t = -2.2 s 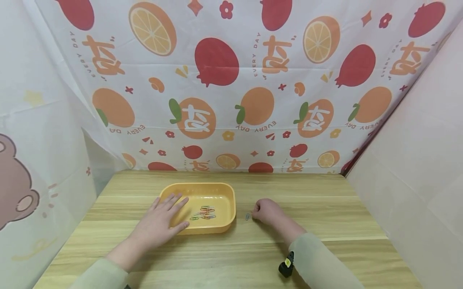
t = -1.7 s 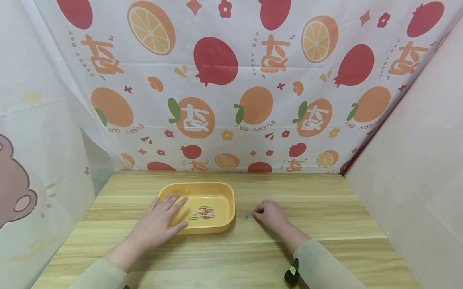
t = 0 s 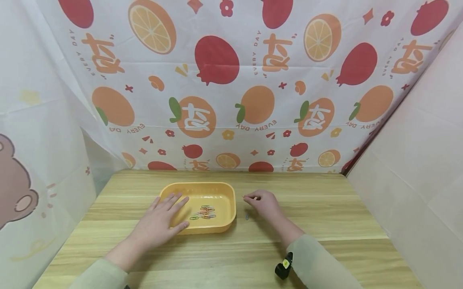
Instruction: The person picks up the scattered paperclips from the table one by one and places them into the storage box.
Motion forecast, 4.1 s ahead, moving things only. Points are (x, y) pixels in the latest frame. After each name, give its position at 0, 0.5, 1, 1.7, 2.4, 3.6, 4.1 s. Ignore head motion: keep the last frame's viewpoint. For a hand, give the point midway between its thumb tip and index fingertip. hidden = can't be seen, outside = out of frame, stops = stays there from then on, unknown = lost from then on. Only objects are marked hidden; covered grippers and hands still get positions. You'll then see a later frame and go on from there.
small orange paperclip: (244, 197) (223, 194) (206, 194) (197, 203) hidden hidden hidden
right hand: (231, 199) (211, 195) (193, 196) (184, 206) (186, 213) (187, 202) (206, 191)

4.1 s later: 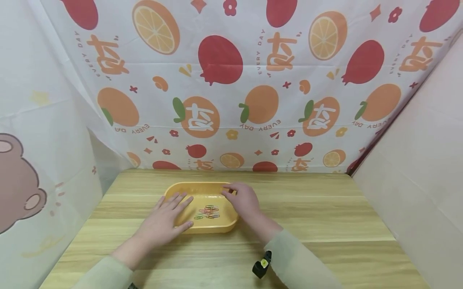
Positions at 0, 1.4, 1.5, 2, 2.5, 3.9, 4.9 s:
small blue paperclip: hidden hidden hidden hidden hidden (252, 210) (248, 194)
right hand: (210, 190) (239, 217) (239, 218) (239, 217) (237, 219) (239, 211) (237, 196)

